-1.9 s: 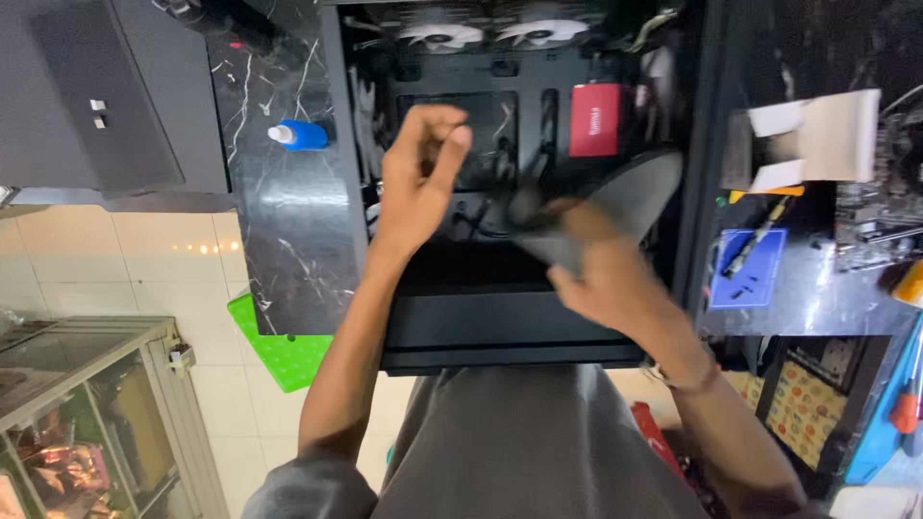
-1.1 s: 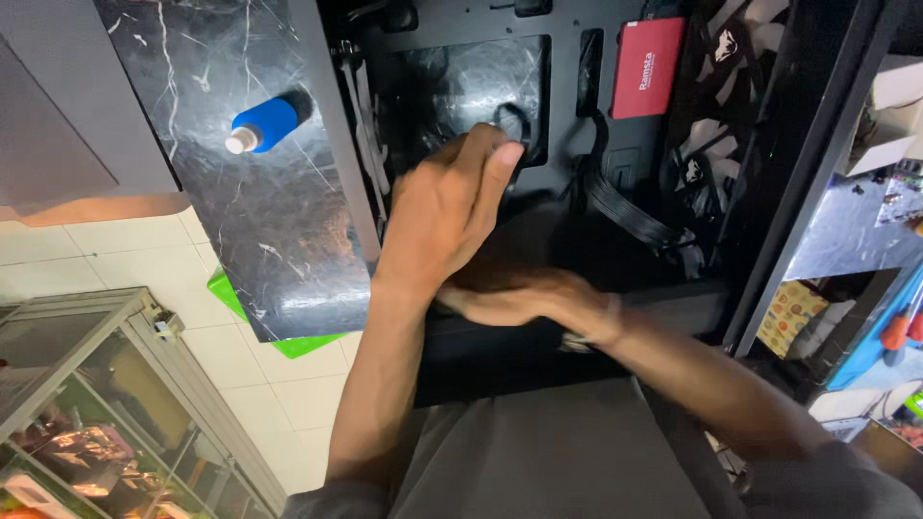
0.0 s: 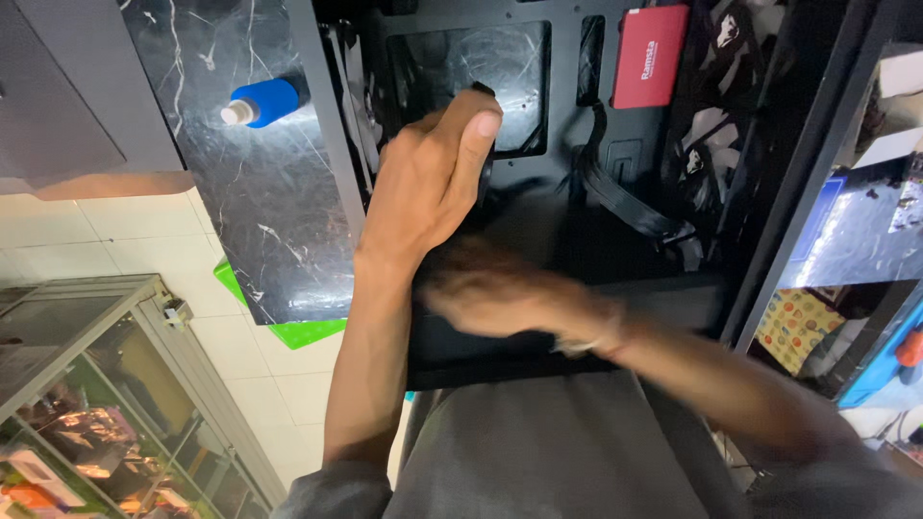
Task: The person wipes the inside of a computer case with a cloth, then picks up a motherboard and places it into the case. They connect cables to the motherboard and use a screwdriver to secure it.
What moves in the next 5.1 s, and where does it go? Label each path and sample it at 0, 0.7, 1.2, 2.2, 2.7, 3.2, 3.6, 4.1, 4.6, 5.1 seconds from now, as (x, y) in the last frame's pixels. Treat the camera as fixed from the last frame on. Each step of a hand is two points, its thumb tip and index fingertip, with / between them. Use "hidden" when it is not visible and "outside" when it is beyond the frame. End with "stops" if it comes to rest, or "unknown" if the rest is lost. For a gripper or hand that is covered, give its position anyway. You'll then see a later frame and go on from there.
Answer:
gray and yellow cleaning cloth: (498, 252) (483, 269) (514, 239) (491, 129) (435, 152) (442, 148) (450, 166) (473, 191) (479, 179) (465, 175)
bundle of black cables: (483, 130) (492, 177) (505, 185) (504, 179) (499, 211) (498, 222) (497, 229) (520, 241) (531, 236) (487, 236)
left hand: (484, 128)/(486, 142) (494, 142)/(474, 159) (424, 185)/(487, 149) (524, 196)/(506, 180) (546, 234)/(518, 187) (545, 222)/(509, 204) (538, 230)/(521, 218) (580, 244)/(566, 252) (591, 231)/(585, 245) (543, 243)/(546, 256)
right hand: (431, 306)/(435, 308) (421, 359)/(434, 301) (473, 290)/(463, 268) (502, 156)/(503, 160) (438, 182)/(450, 159) (456, 179)/(450, 147) (473, 205)/(465, 178) (479, 242)/(450, 225) (491, 238)/(437, 222) (472, 227)/(447, 197)

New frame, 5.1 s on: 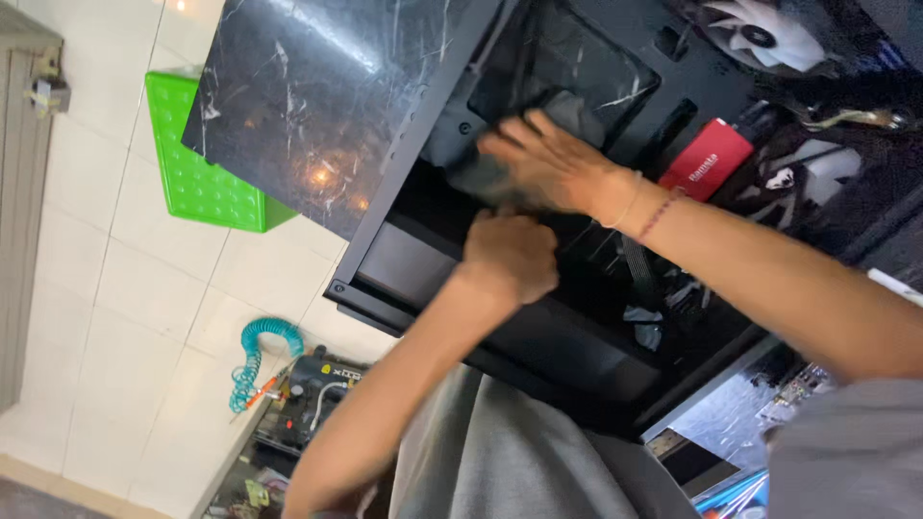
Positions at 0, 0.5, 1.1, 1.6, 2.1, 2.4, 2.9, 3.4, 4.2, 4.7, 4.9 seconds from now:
gray and yellow cleaning cloth: (519, 156) (619, 124) (733, 122) (694, 34) (603, 17) (610, 15) (725, 140) (701, 150) (721, 149) (752, 101) (693, 59)
bundle of black cables: (505, 219) (560, 184) (547, 144) (571, 131) (561, 85) (569, 63) (634, 138) (624, 144) (611, 146) (608, 146) (599, 147)
left hand: (552, 256)/(540, 271) (536, 223)/(512, 221) (517, 195)/(507, 170) (558, 217)/(559, 221) (566, 136)/(551, 161) (559, 126)/(544, 124) (566, 118)/(553, 132) (560, 141)/(551, 141) (560, 142)/(551, 142) (574, 139)/(554, 125) (577, 147)/(556, 126)
right hand: (491, 204)/(489, 163) (589, 183)/(605, 179) (664, 131)/(752, 84) (653, 69)/(687, 24) (556, 34)/outside (556, 9)/(562, 11) (683, 169)/(692, 177) (659, 199)/(662, 203) (673, 187)/(681, 187) (703, 138)/(705, 122) (677, 72)/(669, 73)

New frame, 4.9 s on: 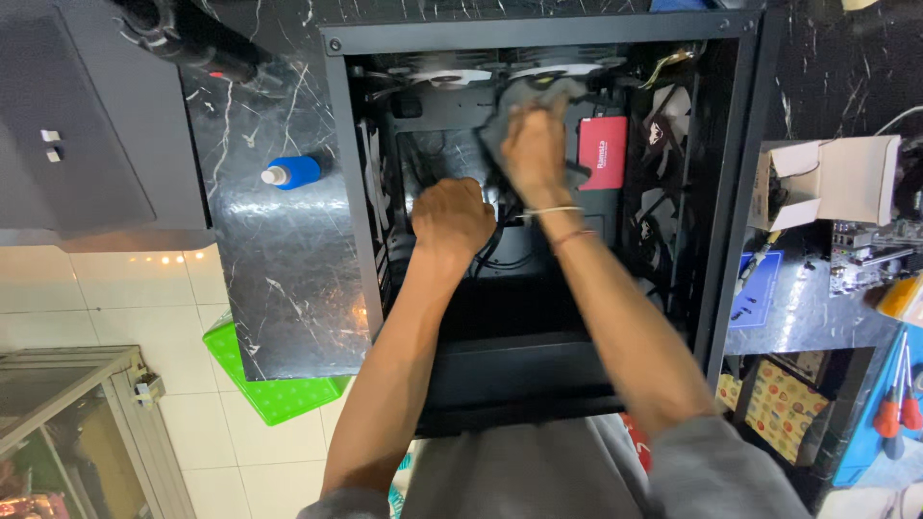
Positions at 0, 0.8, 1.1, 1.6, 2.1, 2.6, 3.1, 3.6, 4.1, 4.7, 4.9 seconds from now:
gray and yellow cleaning cloth: (522, 110) (498, 129) (534, 129) (536, 91) (563, 78) (532, 102) (495, 127) (452, 118) (429, 118) (441, 118) (420, 118)
bundle of black cables: (493, 216) (488, 234) (484, 224) (483, 215) (469, 207) (472, 206) (481, 249) stops
left hand: (491, 212)/(470, 206) (476, 208)/(468, 229) (485, 225)/(464, 229) (490, 221)/(470, 221) (470, 233)/(460, 236) (484, 211)/(469, 210) (457, 173)/(425, 139) (424, 159)/(378, 85) (444, 173)/(381, 114) (482, 165)/(368, 100) (470, 167)/(374, 100)
right hand: (518, 124)/(515, 126) (499, 109)/(508, 105) (553, 115)/(547, 108) (591, 91)/(559, 73) (635, 73)/(612, 55) (591, 78)/(574, 51) (553, 111)/(540, 125) (487, 75)/(467, 109) (424, 95)/(412, 112) (454, 102)/(428, 106) (395, 127)/(374, 97)

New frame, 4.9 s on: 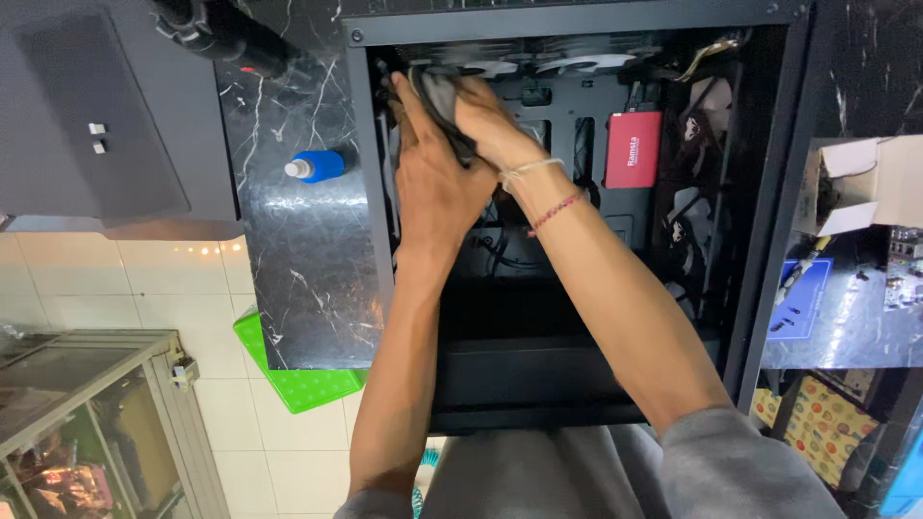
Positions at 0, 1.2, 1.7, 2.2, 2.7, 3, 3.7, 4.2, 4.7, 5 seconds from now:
gray and yellow cleaning cloth: (440, 104) (459, 99) (528, 116) (491, 111) (554, 161) (517, 141) (426, 138) (431, 197) (443, 219) (407, 94)
left hand: (490, 154)/(393, 83) (473, 149)/(389, 60) (489, 140)/(387, 59) (480, 153)/(402, 65) (495, 224)/(476, 164) (437, 273)/(452, 233) (422, 257)/(382, 208) (407, 258)/(382, 208) (397, 267)/(384, 213) (394, 272)/(371, 218)
right hand: (415, 113)/(394, 83) (446, 90)/(467, 120) (546, 100)/(534, 91) (526, 101)/(513, 105) (597, 101)/(527, 136) (516, 137)/(511, 149) (412, 153)/(390, 165) (413, 251)/(395, 276) (469, 194)/(472, 192) (405, 120)/(401, 66)

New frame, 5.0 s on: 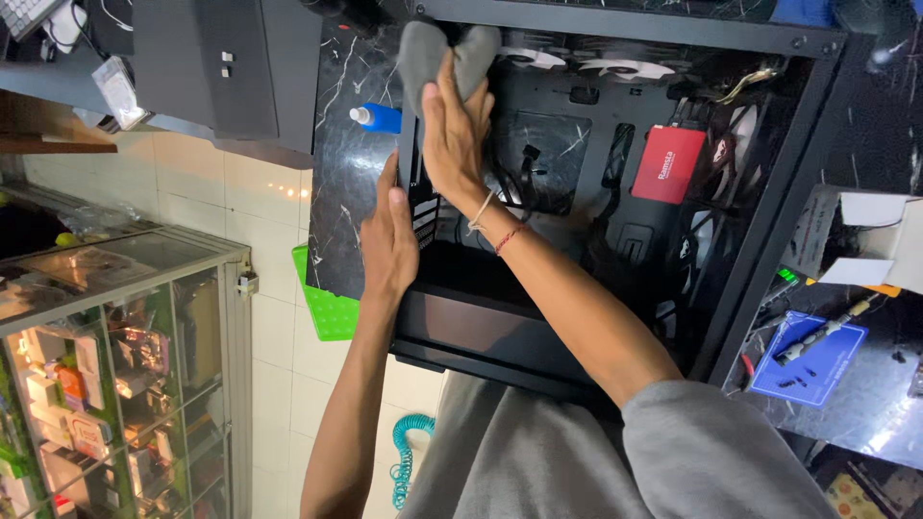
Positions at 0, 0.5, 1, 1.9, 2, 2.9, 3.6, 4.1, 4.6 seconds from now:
gray and yellow cleaning cloth: (444, 61) (458, 157) (446, 165) (461, 198) (499, 197) (625, 142) (717, 157) (704, 171) (726, 134)
left hand: (394, 199)/(395, 158) (394, 199)/(397, 158) (396, 199)/(397, 161) (407, 197)/(390, 154) (433, 211)/(411, 160) (638, 156)/(623, 128) (761, 137)/(755, 133) (695, 201)/(707, 185) (747, 106)/(726, 100)
right hand: (434, 80)/(448, 38) (437, 182)/(435, 175) (435, 132)/(437, 143) (472, 204)/(477, 215) (519, 203)/(522, 209) (806, 204)/(782, 168) (743, 190)/(752, 135) (739, 193)/(751, 132) (746, 197)/(757, 139)

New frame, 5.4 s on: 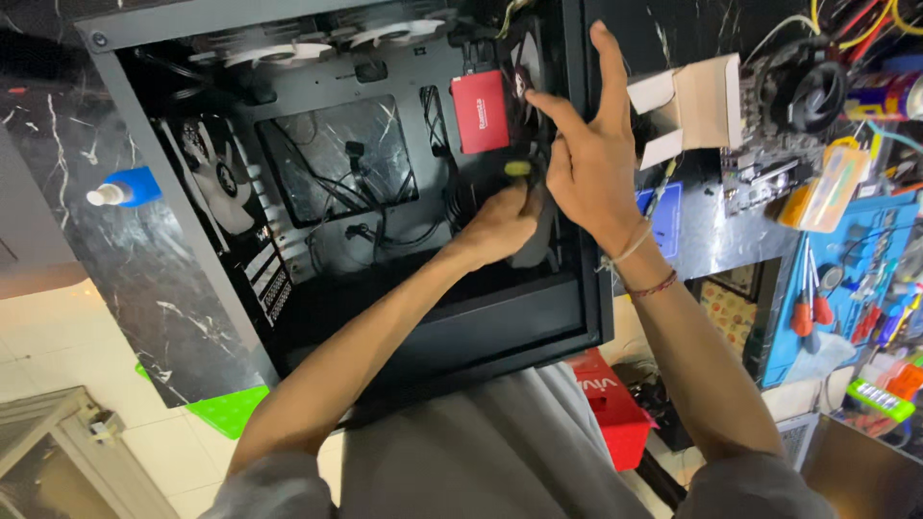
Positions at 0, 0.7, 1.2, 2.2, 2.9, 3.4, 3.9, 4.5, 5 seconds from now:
gray and yellow cleaning cloth: (528, 216) (527, 233) (514, 265) (396, 257) (428, 276) (398, 294) (420, 306) (421, 332) (532, 275)
left hand: (544, 193)/(540, 216) (527, 239)/(538, 233) (478, 271)/(473, 253) (439, 271)/(414, 284) (463, 296)/(459, 289) (420, 311)/(435, 276) (401, 369)/(400, 365) (355, 350)/(342, 338) (476, 407)/(439, 299)
right hand: (572, 126)/(527, 102) (567, 196)/(581, 124) (583, 211)/(585, 146) (578, 197)/(581, 137) (564, 188)/(575, 128) (426, 297)/(409, 260) (447, 350)/(427, 336) (361, 388)/(345, 341) (519, 287)/(506, 264)

